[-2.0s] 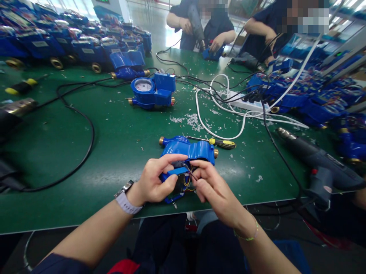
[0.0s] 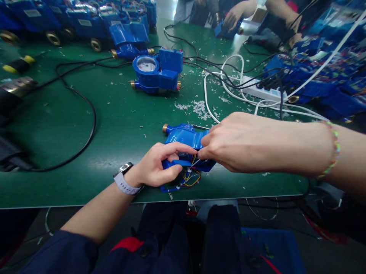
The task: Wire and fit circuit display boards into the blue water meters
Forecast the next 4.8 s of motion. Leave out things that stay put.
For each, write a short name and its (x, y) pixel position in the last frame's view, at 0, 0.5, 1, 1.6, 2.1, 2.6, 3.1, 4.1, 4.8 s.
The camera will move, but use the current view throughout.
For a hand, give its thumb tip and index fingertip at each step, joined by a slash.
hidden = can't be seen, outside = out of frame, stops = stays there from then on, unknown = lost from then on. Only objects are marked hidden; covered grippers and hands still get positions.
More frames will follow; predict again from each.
green circuit display board in blue frame: (174, 175) (175, 175) (174, 174) (182, 181) (177, 180) (180, 184) (179, 183) (177, 182) (176, 182)
screwdriver with dark green handle: (202, 158) (210, 159) (219, 160) (214, 227) (211, 194) (208, 187) (206, 188) (202, 189) (210, 183)
left hand: (182, 166)/(195, 154) (185, 165)/(190, 151) (180, 164)/(190, 153) (180, 168)/(186, 159) (180, 175)/(176, 163) (185, 176)/(182, 169) (179, 179)/(191, 168) (180, 177)/(190, 167) (178, 176)/(189, 165)

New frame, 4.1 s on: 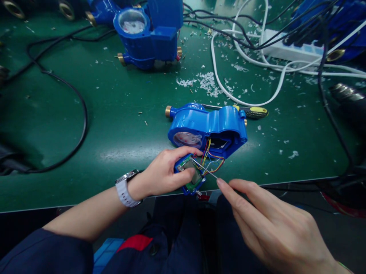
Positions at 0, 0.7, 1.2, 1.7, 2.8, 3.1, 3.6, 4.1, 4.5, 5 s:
screwdriver with dark green handle: (222, 182) (233, 175) (228, 185) (229, 184) (228, 176) (243, 176) (229, 176) (226, 180) (232, 181) (228, 181)
left hand: (192, 169)/(203, 156) (190, 168)/(203, 154) (190, 171)/(195, 156) (190, 174)/(193, 157) (192, 172)/(200, 160) (190, 174)/(195, 159) (191, 174)/(196, 159) (203, 177)/(203, 164) (197, 159)/(202, 166) (187, 152)/(200, 163)
right hand: (241, 199)/(220, 183) (243, 191)/(226, 174) (232, 192)/(216, 180) (229, 188)/(214, 178) (234, 183)/(214, 173) (252, 187)/(235, 178) (252, 192)/(226, 177) (247, 196)/(221, 181) (241, 192)/(221, 179) (245, 195)/(222, 182)

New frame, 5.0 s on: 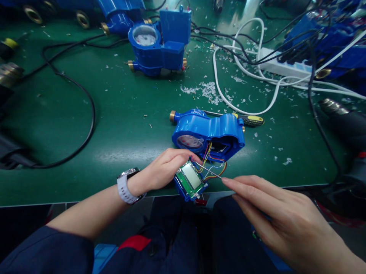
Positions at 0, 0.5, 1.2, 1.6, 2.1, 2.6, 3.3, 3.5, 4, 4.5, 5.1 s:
screwdriver with dark green handle: (227, 182) (224, 181) (219, 178) (222, 172) (227, 171) (223, 166) (221, 170) (218, 170) (220, 171) (220, 164) (219, 163)
left hand: (190, 154)/(201, 165) (203, 173)/(203, 164) (193, 176)/(201, 166) (191, 177)/(199, 167) stops
right hand: (242, 195)/(222, 182) (242, 197)/(221, 181) (239, 202)/(218, 182) (238, 185)/(215, 178) (260, 180)/(226, 176) (259, 178)/(226, 176) (241, 190)/(230, 188) (243, 192)/(230, 188) (250, 180)/(221, 178) (237, 169)/(222, 175) (253, 170)/(222, 173)

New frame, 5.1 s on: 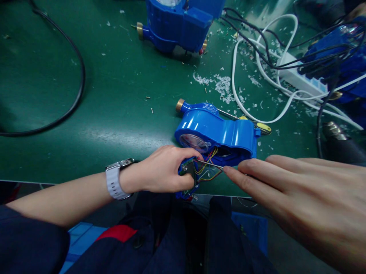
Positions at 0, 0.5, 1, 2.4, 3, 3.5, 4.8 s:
green circuit display board in blue frame: (188, 176) (188, 176) (191, 174) (199, 174) stops
screwdriver with dark green handle: (228, 170) (228, 173) (238, 180) (220, 191) (219, 190) (226, 190) (219, 186)
left hand: (188, 177)/(203, 165) (189, 178)/(202, 164) (199, 177)/(204, 161) (215, 187)/(205, 157) (210, 183)/(204, 157) (214, 188)/(208, 160) (204, 180)/(204, 162)
right hand: (273, 189)/(229, 182) (263, 189)/(227, 187) (271, 202)/(232, 183) (219, 200)/(209, 179) (217, 198)/(206, 175) (226, 197)/(213, 175) (219, 194)/(206, 178)

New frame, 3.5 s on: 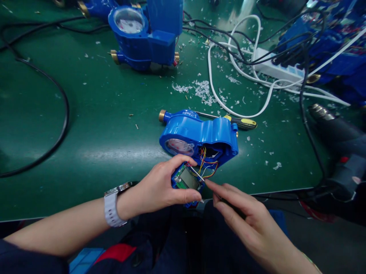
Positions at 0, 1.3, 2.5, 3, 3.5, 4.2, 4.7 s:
screwdriver with dark green handle: (216, 193) (210, 190) (222, 194) (221, 195) (219, 197) (224, 197) (226, 198)
left hand: (202, 194)/(196, 165) (195, 187)/(193, 168) (196, 192)/(197, 170) (201, 195)/(197, 168) (206, 202)/(197, 167) (202, 200)/(198, 170) (202, 204)/(199, 170)
right hand: (217, 201)/(202, 180) (211, 198)/(197, 183) (227, 204)/(208, 184) (225, 208)/(208, 184) (223, 208)/(205, 186) (226, 194)/(210, 183) (233, 209)/(215, 190)

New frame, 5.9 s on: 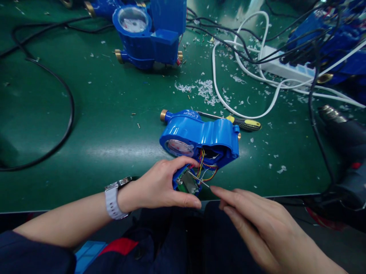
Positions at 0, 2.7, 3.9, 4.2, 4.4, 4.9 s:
screwdriver with dark green handle: (218, 194) (220, 176) (218, 178) (215, 177) (219, 181) (215, 176)
left hand: (203, 207)/(199, 167) (200, 203)/(199, 170) (200, 198)/(199, 170) (199, 196)/(199, 169) (197, 192)/(199, 169) (193, 189)/(198, 169)
right hand: (232, 206)/(212, 191) (248, 189)/(213, 180) (264, 200)/(212, 179) (254, 195)/(212, 181) (237, 205)/(219, 196) (245, 200)/(218, 190)

